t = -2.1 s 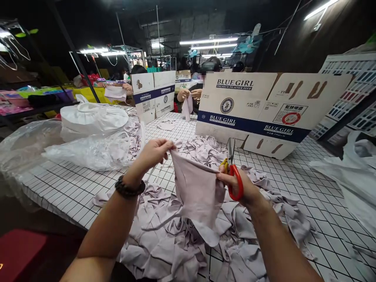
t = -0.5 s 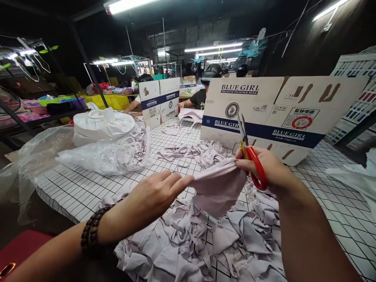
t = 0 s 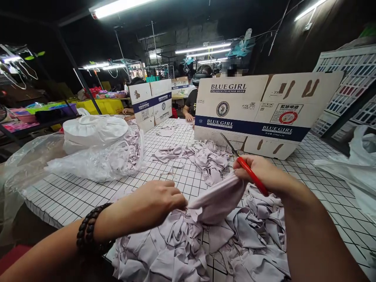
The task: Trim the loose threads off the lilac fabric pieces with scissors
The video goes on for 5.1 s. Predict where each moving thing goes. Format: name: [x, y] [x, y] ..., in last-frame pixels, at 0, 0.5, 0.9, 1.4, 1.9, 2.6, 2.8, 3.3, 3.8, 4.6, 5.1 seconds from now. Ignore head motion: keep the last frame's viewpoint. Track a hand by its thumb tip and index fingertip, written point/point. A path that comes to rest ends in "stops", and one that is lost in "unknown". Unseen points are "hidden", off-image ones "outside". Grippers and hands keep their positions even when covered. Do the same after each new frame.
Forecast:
red and yellow scissors: [242, 163] [217, 158] [228, 188] [221, 190] [214, 208] [220, 228] [220, 228] [221, 229] [219, 232] [220, 234] [214, 217]
lilac fabric piece: [220, 200] [207, 213] [210, 217] [205, 225] [199, 230] [203, 239] [202, 240] [205, 236] [203, 237] [203, 237] [198, 222]
left hand: [179, 201]/[184, 213] [210, 182]/[215, 189] [204, 201]/[207, 216] [199, 199]/[203, 211] [197, 203]/[204, 215] [200, 213]/[201, 226] [200, 213]/[199, 226] [201, 214]/[203, 227] [200, 215]/[204, 228] [199, 215]/[205, 234] [200, 214]/[202, 212]
right hand: [235, 174]/[236, 169] [200, 166]/[203, 166] [212, 195]/[214, 193] [200, 201]/[206, 195] [200, 206]/[205, 208] [213, 232]/[226, 234] [213, 231]/[226, 235] [213, 233]/[230, 239] [213, 237]/[228, 244] [214, 240]/[233, 248] [201, 223]/[209, 222]

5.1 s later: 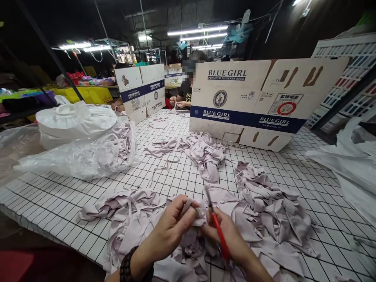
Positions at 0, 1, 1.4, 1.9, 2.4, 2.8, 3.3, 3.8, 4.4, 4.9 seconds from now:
red and yellow scissors: [214, 217] [221, 211] [214, 186] [220, 201] [215, 209] [211, 214] [231, 213] [258, 213] [259, 248] [236, 256]
lilac fabric piece: [197, 221] [173, 211] [185, 177] [190, 190] [191, 196] [191, 192] [193, 189] [217, 208] [216, 214] [212, 212]
left hand: [200, 218]/[201, 213] [183, 185]/[178, 190] [185, 148]/[181, 152] [189, 152]/[189, 154] [174, 205]/[169, 203] [177, 208]/[171, 210] [188, 227]/[190, 226] [211, 225]/[217, 232] [216, 232]/[223, 244] [215, 238]/[215, 251]
right hand: [201, 225]/[209, 221] [205, 214]/[212, 216] [197, 191]/[203, 186] [204, 208]/[212, 207] unknown

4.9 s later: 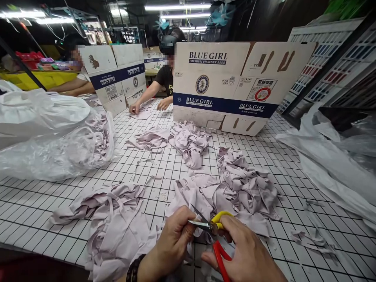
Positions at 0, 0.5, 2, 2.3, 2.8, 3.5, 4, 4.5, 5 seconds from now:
red and yellow scissors: [215, 233] [214, 236] [213, 214] [220, 214] [251, 191] [227, 126] [231, 198] [233, 195] [198, 210]
lilac fabric piece: [194, 197] [192, 198] [188, 202] [190, 201] [203, 201] [178, 165] [185, 206] [188, 210] [179, 206]
left hand: [195, 221]/[196, 233] [195, 222]/[195, 237] [208, 241]/[215, 245] [205, 242]/[209, 234] [183, 220]/[179, 232] [143, 184]/[140, 208] [170, 241]/[174, 251] [168, 241]/[174, 248] [179, 221]/[185, 228]
right hand: [208, 252]/[219, 238] [207, 245]/[222, 245] [202, 218]/[210, 229] [204, 220]/[212, 225] [228, 196]/[234, 199] [200, 138]/[207, 141] [213, 208]/[220, 207] [219, 201]/[226, 200] [180, 218]/[190, 215]

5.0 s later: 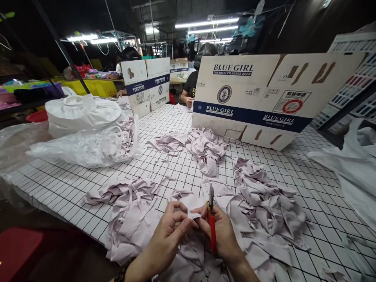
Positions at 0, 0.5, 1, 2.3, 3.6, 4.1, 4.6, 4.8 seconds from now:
red and yellow scissors: [211, 215] [221, 229] [214, 232] [213, 236] [261, 202] [193, 219] [223, 198] [224, 201]
lilac fabric piece: [192, 207] [197, 210] [193, 207] [191, 207] [181, 153] [168, 139] stops
lilac fabric piece: hidden hidden hidden hidden hidden [182, 230] [192, 229] [192, 230]
left hand: [193, 219]/[197, 228] [194, 213]/[199, 223] [195, 218]/[194, 234] [195, 219]/[196, 231] [182, 126]/[184, 134] [176, 199]/[173, 198] [201, 209]/[200, 199] [204, 207]/[194, 209]
right hand: [193, 217]/[202, 219] [209, 235]/[222, 235] [208, 240]/[217, 239] [207, 238]/[227, 247] [233, 200]/[244, 212] [189, 229]/[196, 224] [206, 203]/[218, 202] [204, 210]/[213, 207]

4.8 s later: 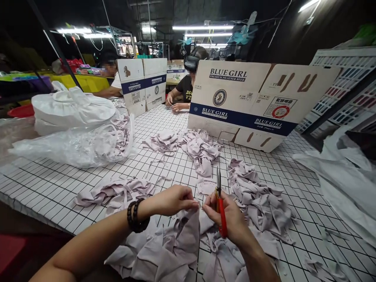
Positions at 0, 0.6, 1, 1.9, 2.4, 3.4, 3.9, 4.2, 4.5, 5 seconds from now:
red and yellow scissors: [220, 200] [212, 196] [212, 211] [213, 226] [210, 227] [210, 232] [209, 231] [208, 231] [209, 232] [219, 212]
lilac fabric piece: [188, 229] [189, 215] [187, 229] [190, 223] [192, 229] [193, 216] stops
left hand: [200, 206]/[190, 208] [182, 219]/[180, 228] [194, 209]/[193, 220] [190, 212]/[194, 223] [192, 215]/[192, 227] [192, 213]/[194, 230] [192, 214]/[193, 229] [191, 213]/[192, 230] [190, 214]/[192, 231] [182, 204]/[183, 215]
right hand: [200, 209]/[209, 206] [202, 198]/[207, 194] [192, 212]/[201, 211] [200, 239]/[212, 234] [202, 242]/[215, 239] [201, 235]/[221, 243] [202, 237]/[220, 242] [201, 235]/[222, 242] [202, 235]/[223, 242] [202, 222]/[208, 217]

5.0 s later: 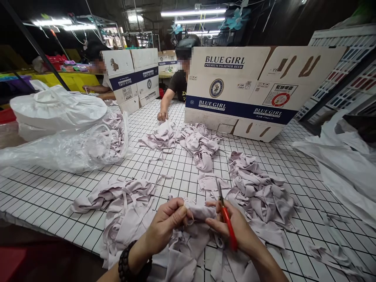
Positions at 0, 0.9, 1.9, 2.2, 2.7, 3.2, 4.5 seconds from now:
red and yellow scissors: [224, 209] [195, 213] [192, 192] [191, 190] [188, 182] [189, 149] [211, 219]
lilac fabric piece: [199, 215] [175, 203] [180, 177] [179, 176] [173, 183] [166, 172] [176, 194]
left hand: [186, 206]/[188, 217] [157, 165]/[159, 170] [180, 191]/[174, 201] [179, 191]/[182, 202] [180, 198]/[184, 206] [172, 195]/[177, 196] [191, 206]/[193, 222]
right hand: [207, 221]/[212, 214] [189, 224]/[195, 216] [186, 200]/[191, 195] [179, 196]/[188, 194] [176, 190]/[187, 192] [177, 153]/[180, 154] [202, 239]/[216, 228]

